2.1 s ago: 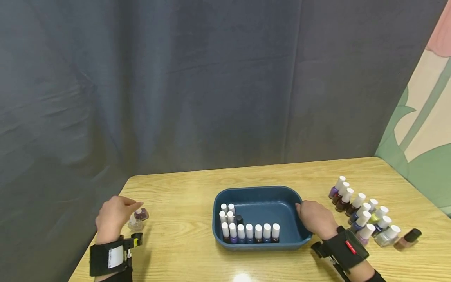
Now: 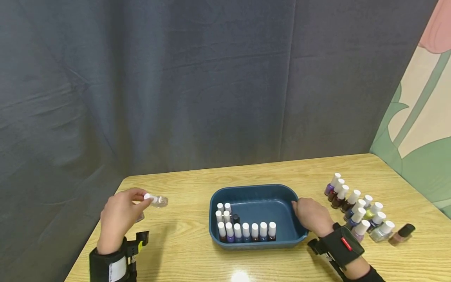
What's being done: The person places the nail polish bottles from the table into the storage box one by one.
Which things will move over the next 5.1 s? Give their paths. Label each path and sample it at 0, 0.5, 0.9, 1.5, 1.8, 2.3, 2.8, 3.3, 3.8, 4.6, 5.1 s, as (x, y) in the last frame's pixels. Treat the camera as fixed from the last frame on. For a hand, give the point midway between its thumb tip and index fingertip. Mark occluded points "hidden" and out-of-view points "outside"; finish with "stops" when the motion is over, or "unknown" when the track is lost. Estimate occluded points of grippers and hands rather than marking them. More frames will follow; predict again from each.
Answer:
clear glitter nail polish bottle: (157, 201) (201, 194) (236, 198) (239, 201) (237, 206) (235, 211) stops
left hand: (153, 198) (200, 190) (239, 194) (246, 196) (244, 201) (242, 206) (240, 203) (185, 191) unknown

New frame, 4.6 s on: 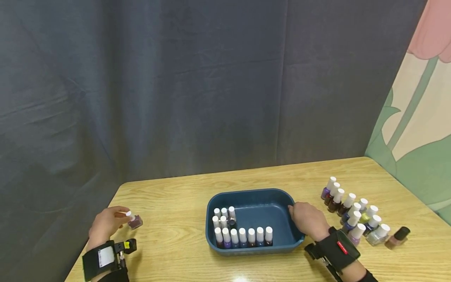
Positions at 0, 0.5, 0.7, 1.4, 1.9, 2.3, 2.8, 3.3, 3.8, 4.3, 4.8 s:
mauve purple nail polish bottle: (134, 220) (135, 220) (136, 219) (175, 197) (204, 192) (236, 199) (241, 210) (240, 215) stops
left hand: (135, 214) (135, 215) (136, 213) (175, 192) (207, 187) (241, 193) (248, 208) (247, 211) (247, 209) (212, 194) (215, 210)

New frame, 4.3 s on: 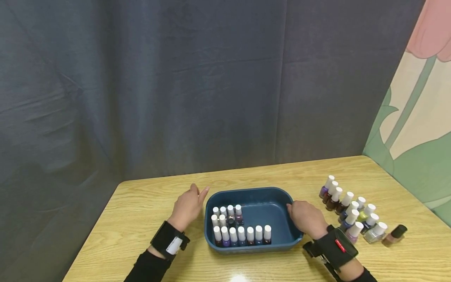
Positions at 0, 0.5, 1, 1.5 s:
left hand: (211, 193) (213, 209) stops
right hand: (297, 214) (297, 214) (296, 213) (320, 203)

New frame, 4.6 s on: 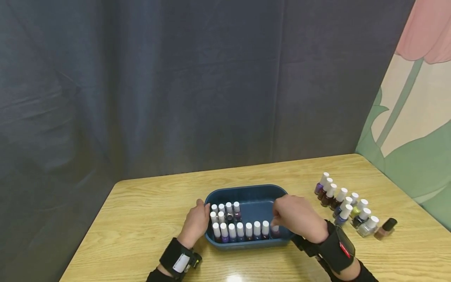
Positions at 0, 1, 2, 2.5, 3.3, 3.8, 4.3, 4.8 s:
dark blue nail polish bottle: (343, 215) (343, 215) (343, 215) (342, 218) (329, 198) (293, 200) (284, 223) (282, 227)
right hand: (282, 222) (281, 223) (354, 208) (352, 212) (339, 191) (305, 195) (289, 216) (286, 224)

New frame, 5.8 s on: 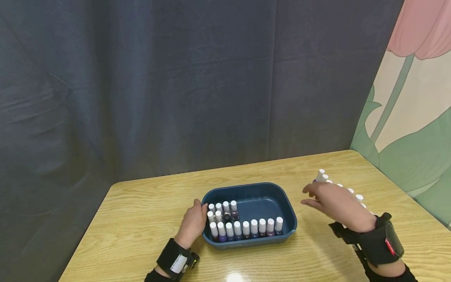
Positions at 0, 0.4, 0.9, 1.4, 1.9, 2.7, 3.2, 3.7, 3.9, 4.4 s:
dark blue nail polish bottle: (337, 206) (337, 206) (337, 206) (337, 206) (335, 207) (318, 190) (293, 205) (287, 216) (287, 218) (285, 221)
right hand: (309, 202) (347, 198) (347, 199) (346, 200) (343, 201) (326, 185) (302, 198) (290, 210) (288, 211) (286, 214)

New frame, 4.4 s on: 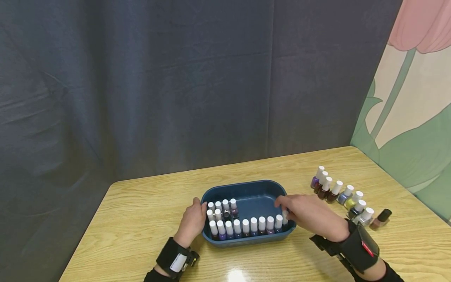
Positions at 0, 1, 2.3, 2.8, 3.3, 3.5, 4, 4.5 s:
dark red nail polish bottle: (334, 192) (334, 192) (333, 194) (331, 192) (306, 188) (296, 192) (281, 204) (282, 207)
right hand: (286, 212) (298, 200) (343, 187) (340, 184) (316, 183) (304, 184) (287, 195) (289, 202)

